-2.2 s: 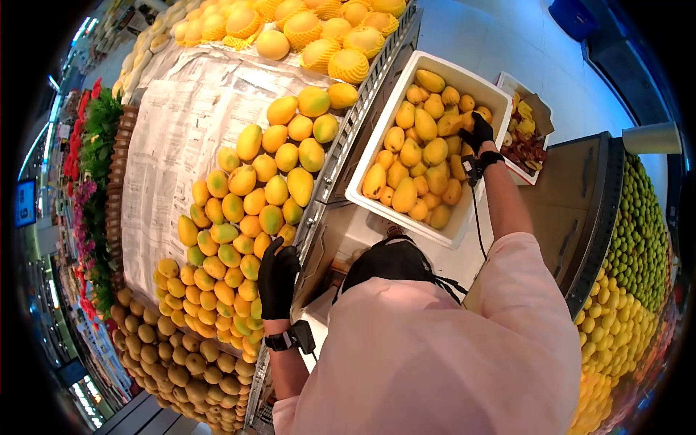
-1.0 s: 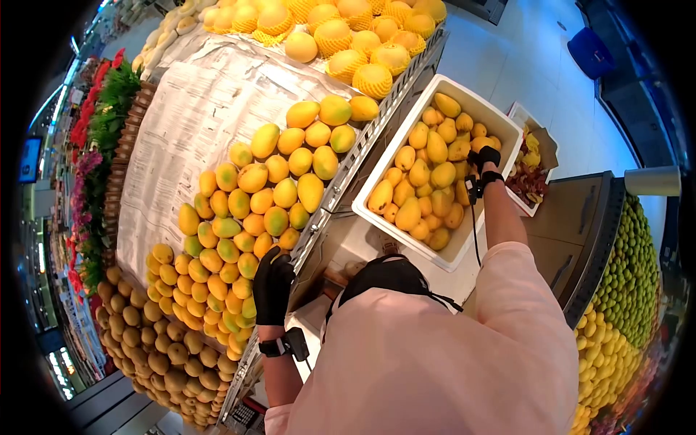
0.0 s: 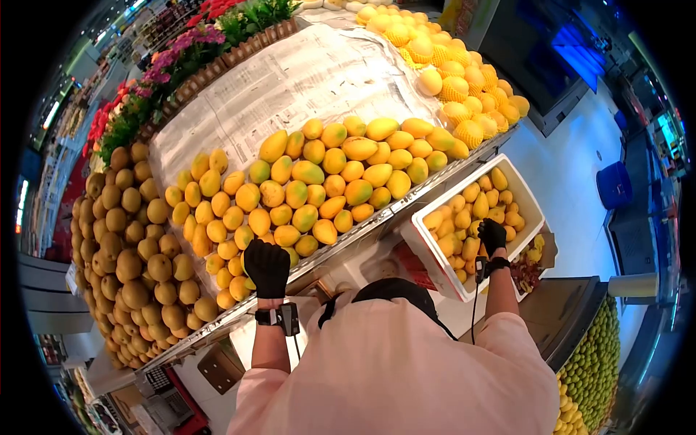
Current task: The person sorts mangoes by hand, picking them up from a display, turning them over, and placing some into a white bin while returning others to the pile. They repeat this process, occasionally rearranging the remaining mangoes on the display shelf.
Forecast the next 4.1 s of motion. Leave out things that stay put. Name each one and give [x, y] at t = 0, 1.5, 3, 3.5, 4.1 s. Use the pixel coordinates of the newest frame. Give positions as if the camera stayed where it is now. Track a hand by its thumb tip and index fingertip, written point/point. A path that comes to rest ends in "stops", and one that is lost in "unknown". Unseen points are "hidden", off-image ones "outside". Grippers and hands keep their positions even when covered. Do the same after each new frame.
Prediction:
plump yellow mango: [382, 128] [376, 131] [360, 119] [335, 177] [280, 224]
left hand: [255, 242]/[259, 259] [227, 245]/[236, 246] [232, 240]/[241, 243] [278, 238]/[279, 222] [288, 240]/[277, 223]
right hand: [487, 218]/[484, 220] [383, 139]/[371, 118] [361, 125]/[351, 115] [340, 186]/[334, 164] [303, 227]/[297, 203]

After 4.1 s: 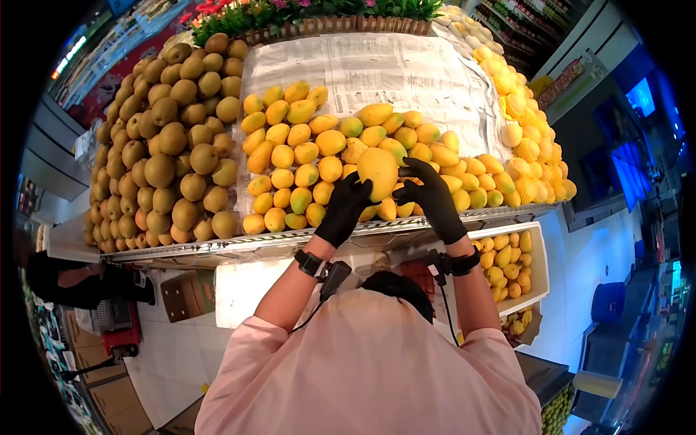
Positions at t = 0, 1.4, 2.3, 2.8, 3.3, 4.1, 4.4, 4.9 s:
plump yellow mango: [377, 173] [438, 208] [539, 293] [504, 290] hidden hidden hidden hidden
left hand: [378, 190]/[371, 173] [417, 219]/[431, 188] [445, 216]/[447, 215] [444, 209]/[444, 207] [434, 208]/[435, 204] [400, 199]/[403, 194] [381, 198]/[385, 194] [369, 193]/[373, 187]
right hand: [405, 184]/[405, 163] [432, 230]/[439, 212] [541, 297]/[539, 290] [499, 290]/[500, 288] [473, 294]/[472, 296] [485, 288]/[484, 287] [478, 280]/[479, 276] [500, 208]/[495, 209]

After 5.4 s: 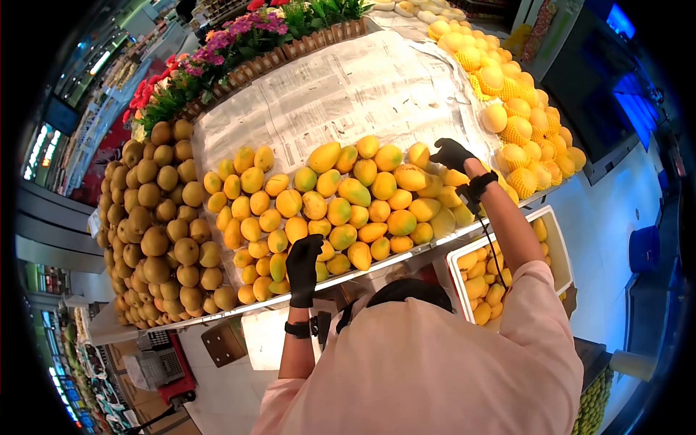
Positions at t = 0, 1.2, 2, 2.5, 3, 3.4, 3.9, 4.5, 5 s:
yellow mango with a green tinge: [419, 154] [435, 132] [380, 191] [334, 238] [310, 264] [323, 262] [332, 264] [318, 290] [365, 263]
left hand: [317, 245]/[319, 238] [318, 243]/[318, 236] [334, 245]/[337, 234] [323, 265]/[328, 243] [322, 283]/[328, 262] [325, 278]/[315, 256] [333, 280]/[313, 256] [320, 292]/[300, 280] [332, 289]/[313, 264]
right hand: [430, 159]/[435, 150] [440, 130]/[436, 131] [388, 203]/[380, 184] [329, 254]/[345, 229] [337, 267]/[333, 258] [324, 270]/[333, 252] [338, 264]/[334, 252] [317, 302]/[311, 272] [359, 283]/[364, 258]

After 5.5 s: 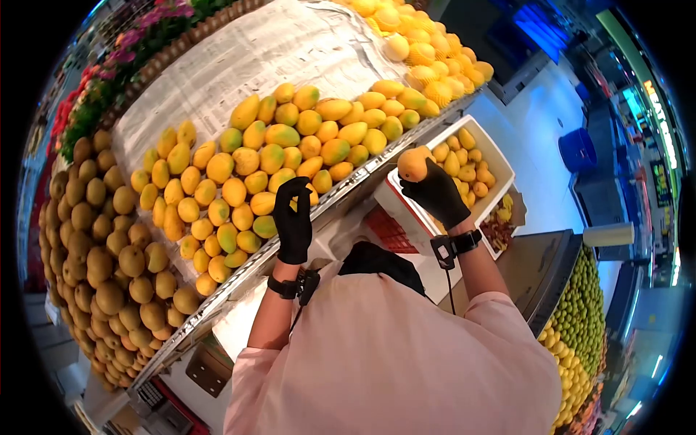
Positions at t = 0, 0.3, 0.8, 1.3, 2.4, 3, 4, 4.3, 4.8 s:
yellow mango with a green tinge: [413, 164] [461, 184] [498, 197] [475, 200] hidden hidden hidden hidden hidden
left hand: [305, 192]/[306, 187] [325, 182]/[328, 176] [351, 173]/[351, 166] [350, 183]/[348, 175] [343, 183]/[343, 180] [281, 202]/[287, 198] [262, 165]/[261, 162] stops
right hand: [407, 184]/[409, 167] [453, 200]/[459, 184] [502, 197]/[494, 194] [474, 192]/[476, 201] [462, 192]/[467, 196] [429, 189]/[425, 192] [404, 97]/[400, 82] [391, 96]/[379, 78] [391, 96]/[373, 79]

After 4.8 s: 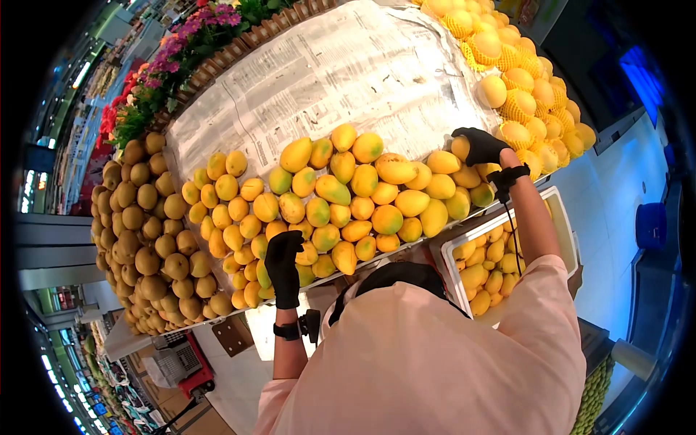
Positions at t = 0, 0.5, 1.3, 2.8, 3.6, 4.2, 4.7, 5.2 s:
long golden mango: [461, 147] [454, 138] [336, 196] [308, 211] [305, 235] [389, 237] [488, 298] [541, 322]
left hand: [296, 241]/[295, 235] [299, 245]/[298, 239] [331, 243]/[317, 217] [329, 230]/[317, 213] [309, 249]/[329, 227] [328, 291]/[329, 281] [296, 262]/[295, 274] [331, 255]/[329, 268]
right hand: [470, 161]/[454, 133] [465, 143]/[449, 124] [336, 222]/[335, 179] [321, 239]/[325, 197] [311, 249]/[304, 213] [407, 247]/[388, 238] [478, 311]/[483, 291] [530, 324]/[542, 317]

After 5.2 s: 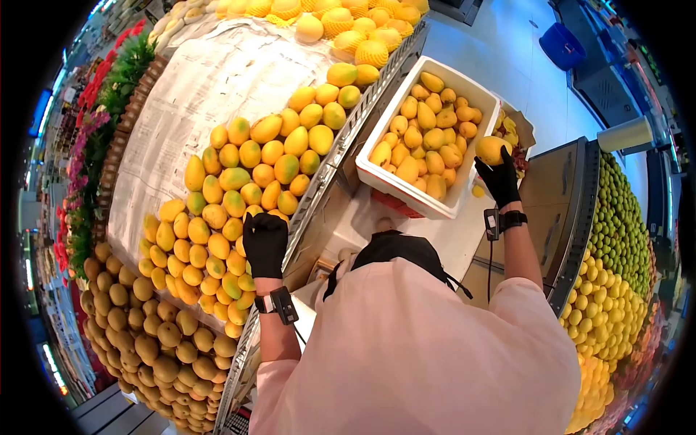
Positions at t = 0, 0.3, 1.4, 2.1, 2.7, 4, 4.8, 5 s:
long golden mango: [493, 150] [473, 145] hidden hidden hidden hidden hidden hidden
green-yellow mango: [341, 74] [341, 74] [341, 74] [341, 74] [341, 74] [341, 74] [330, 66] [328, 69]
left hand: [247, 214]/[251, 224] [266, 201]/[270, 210] [290, 231]/[299, 241] [289, 238]/[303, 254] [297, 249]/[300, 264] [201, 231]/[210, 242] [198, 224]/[203, 219] [199, 221]/[203, 217]
right hand: [483, 159]/[491, 147] [473, 147]/[472, 140] [422, 153]/[431, 153] [427, 139]/[428, 141] [407, 141]/[407, 144] [379, 109]/[382, 89] [332, 70]/[328, 56] [331, 75]/[324, 59]

